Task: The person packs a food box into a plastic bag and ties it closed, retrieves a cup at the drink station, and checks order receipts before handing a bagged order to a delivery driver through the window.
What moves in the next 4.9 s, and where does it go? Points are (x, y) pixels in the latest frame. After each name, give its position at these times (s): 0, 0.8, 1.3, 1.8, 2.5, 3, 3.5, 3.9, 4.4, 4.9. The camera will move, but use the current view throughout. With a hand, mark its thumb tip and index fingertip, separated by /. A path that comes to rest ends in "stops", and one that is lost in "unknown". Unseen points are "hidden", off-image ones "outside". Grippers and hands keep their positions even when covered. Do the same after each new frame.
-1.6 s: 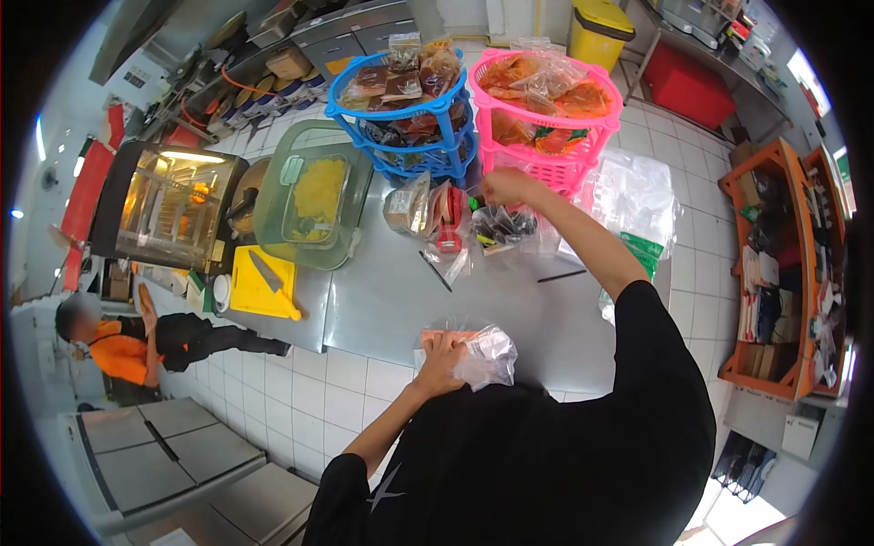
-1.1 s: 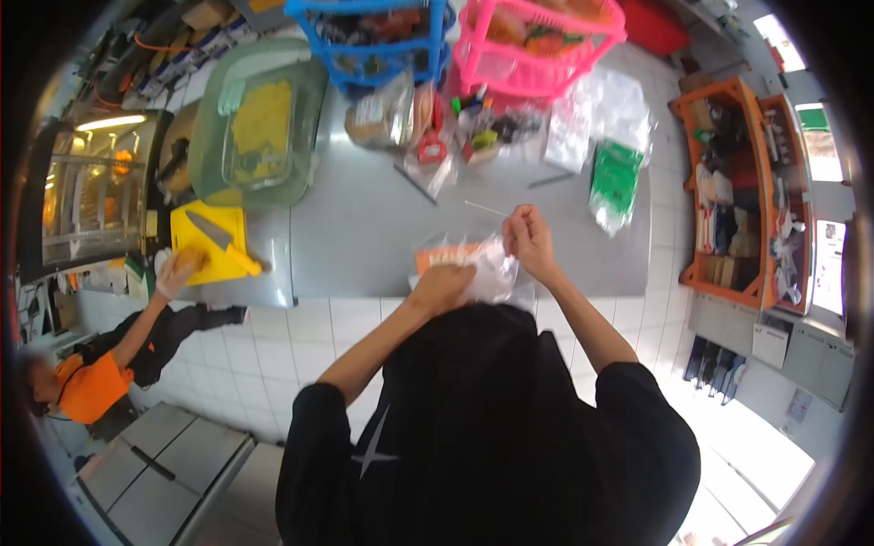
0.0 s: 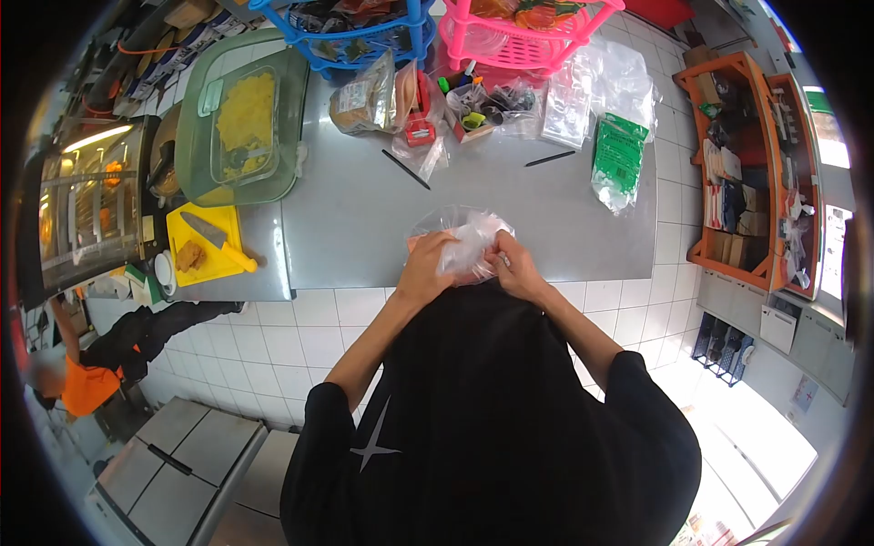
clear bag with orange and white food box: (463, 247) (468, 245) (466, 247) (467, 247) (484, 256) (677, 306) (769, 297) (793, 289) stops
left hand: (462, 265)/(458, 248) (457, 248)/(455, 239) (455, 251)/(457, 243) (456, 251)/(457, 244) (452, 275)/(441, 274) (676, 302)/(660, 305) (711, 288)/(704, 283) (774, 236)/(769, 233) (792, 168)/(790, 167) (786, 110)/(787, 108)
right hand: (491, 257)/(491, 253) (469, 251)/(467, 246) (469, 251)/(472, 248) (467, 251)/(469, 247) (461, 259)/(465, 248) (690, 287)/(679, 287) (775, 298)/(773, 297) (800, 294)/(796, 293) (788, 293)/(784, 293) (766, 232)/(763, 238)

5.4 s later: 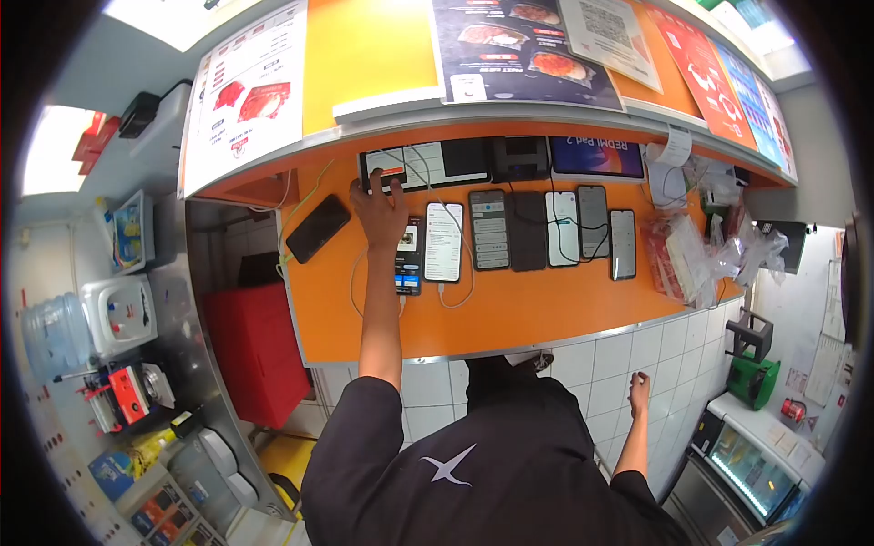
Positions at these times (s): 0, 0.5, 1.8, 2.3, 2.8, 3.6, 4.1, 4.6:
left hand: (396, 184)/(382, 171) (650, 318)/(661, 309) (689, 478)/(687, 476) (697, 468)/(697, 464) (698, 469)/(697, 465) (675, 519)/(675, 516) outside outside
right hand: (634, 374)/(638, 372) (596, 448)/(590, 451) (629, 526)/(625, 525) (661, 509)/(657, 510) (664, 515)/(661, 514) outside outside outside

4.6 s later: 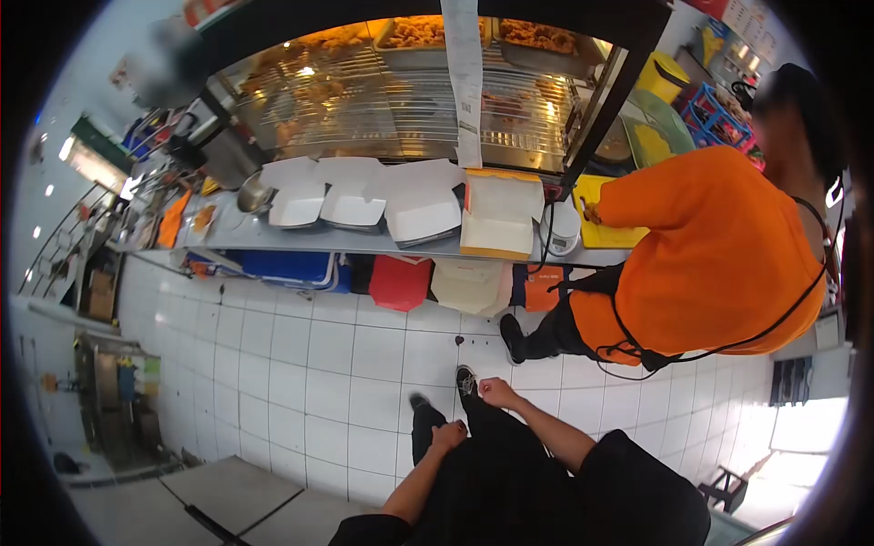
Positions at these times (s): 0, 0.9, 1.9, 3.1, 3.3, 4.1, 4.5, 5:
left hand: (466, 428)/(462, 426) (489, 469)/(482, 468) (731, 394)/(721, 396) (770, 209)/(768, 209) (760, 192)/(758, 193) (747, 130)/(746, 131) (763, 125)/(763, 126) (764, 125)/(763, 126)
right hand: (484, 391)/(482, 393) (511, 496)/(509, 489) (732, 446)/(730, 451) (786, 303)/(785, 305) (784, 264)/(784, 267) (783, 141)/(781, 140) (785, 152)/(785, 150) (788, 160)/(787, 156)

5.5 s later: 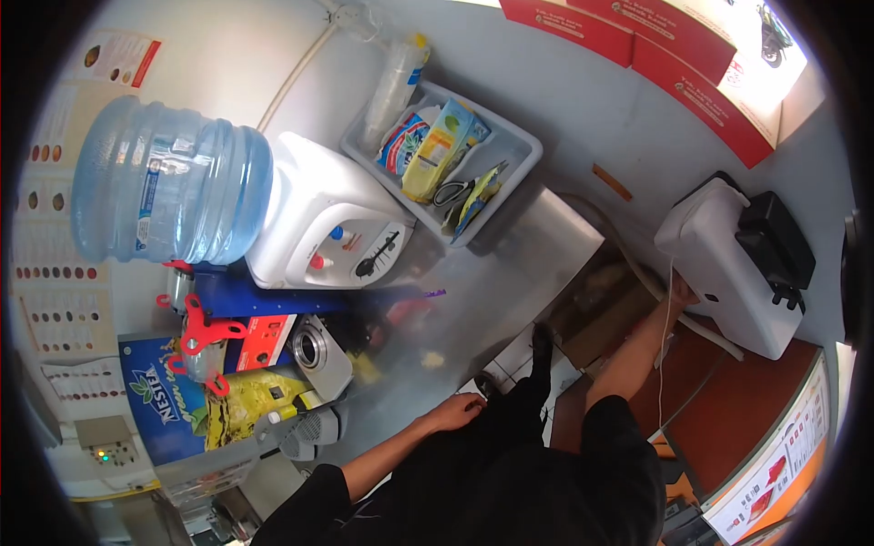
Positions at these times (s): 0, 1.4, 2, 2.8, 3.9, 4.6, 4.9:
plastic sleeve of stacked cups: (395, 90) (395, 90) (388, 91) (257, 181) (474, 260) (459, 282) (461, 300)
left hand: (480, 408)/(484, 403) (367, 404)/(370, 400) (388, 397)/(391, 392) (332, 354)/(313, 325) (504, 324)/(492, 294) (511, 320)/(500, 295) (463, 343)/(447, 291)
right hand: (717, 278)/(711, 255) (346, 58)/(361, 51) (383, 48)/(417, 39) (228, 174)/(268, 82) (500, 337)/(485, 297) (433, 388)/(439, 377) (456, 342)/(450, 310)

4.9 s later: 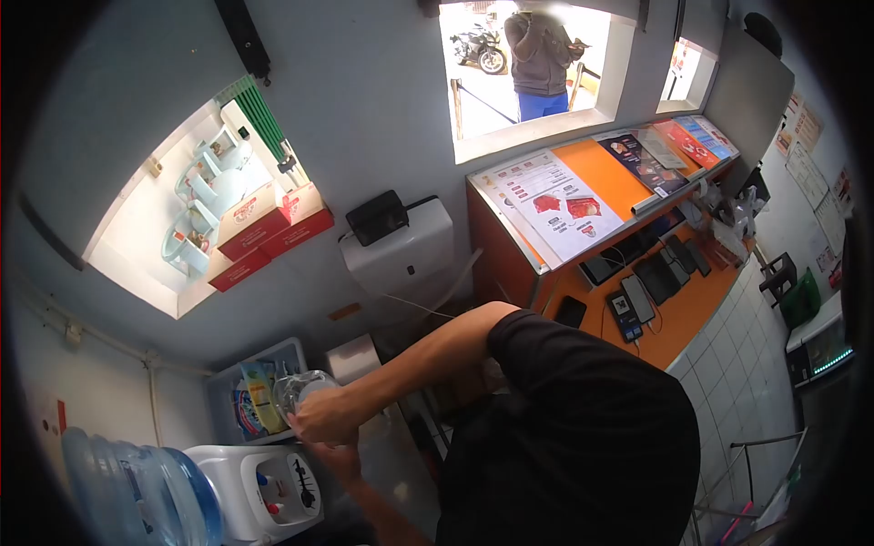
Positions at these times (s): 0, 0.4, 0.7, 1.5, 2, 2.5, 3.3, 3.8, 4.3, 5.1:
plastic sleeve of stacked cups: (309, 399) (291, 395) (294, 390) (144, 426) (194, 384) (273, 432) hidden hidden hidden hidden
clear plastic cup: hidden hidden hidden (420, 369) (450, 360) (515, 428) (348, 439) hidden hidden hidden
clear bag with cream and red food boxes: hidden hidden hidden hidden hidden (723, 243) (723, 243) (723, 243) (723, 243) (778, 209)
left hand: (352, 429)/(317, 419) (329, 415)/(314, 414) (312, 413)/(306, 410) (38, 328)/(34, 331) (158, 341)/(149, 350) (461, 442)/(440, 388) (368, 438)/(353, 464) (716, 321)/(712, 324) (731, 232)/(724, 221) (770, 169)/(771, 185)
right hand: (330, 416)/(312, 408) (310, 413)/(295, 394) (292, 417)/(291, 409) (426, 336)/(427, 349) (466, 336)/(468, 348) (524, 439)/(522, 432) (667, 443)/(667, 439) (719, 396)/(716, 396) (755, 318)/(751, 318) (742, 241)/(737, 230)

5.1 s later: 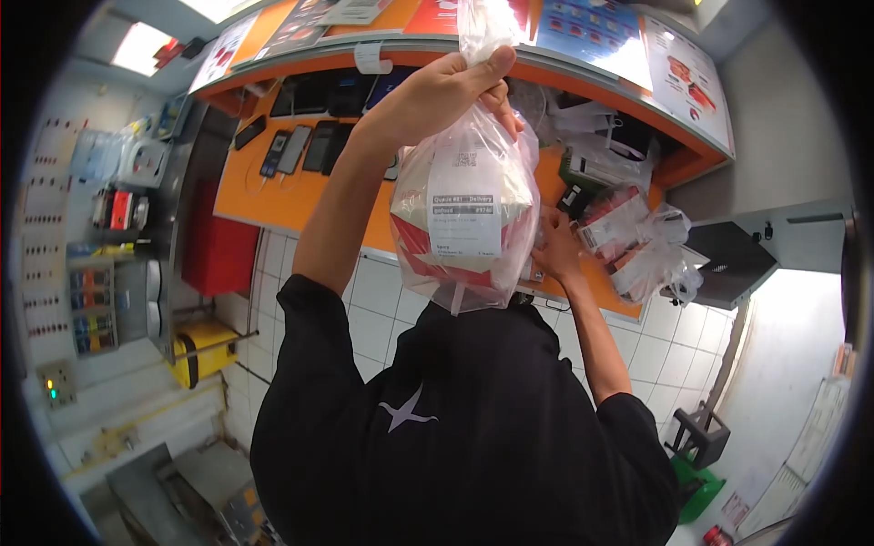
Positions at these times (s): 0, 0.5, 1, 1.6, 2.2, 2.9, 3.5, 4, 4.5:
clear bag with cream and red food boxes: (464, 207) (454, 236) (433, 215) (444, 169) (474, 174) (499, 178) (491, 199) stops
clear bag with orange and blue food box: (535, 259) (535, 259) (555, 222) (603, 188) (521, 247) (544, 237) (528, 226) (543, 227) (576, 195)
clear bag with red and white food box: (615, 224) (615, 224) (615, 224) (615, 224) (615, 224) (615, 224) (628, 225) (673, 201) (622, 230)
left hand: (511, 55)/(490, 112) (499, 49)/(483, 127) (464, 49)/(454, 118) (452, 44)/(437, 109) (500, 196)/(492, 192) (539, 227)/(532, 191) (535, 219)/(526, 195) (541, 202)/(538, 185) (633, 205)/(636, 189)
right hand: (526, 242)/(542, 220) (527, 241)/(529, 226) (567, 193)/(576, 187) (642, 111)/(662, 106) (552, 291)/(559, 305) (574, 306)/(585, 282) (664, 207)/(658, 206) (741, 172)/(730, 176) (717, 209)/(700, 188)

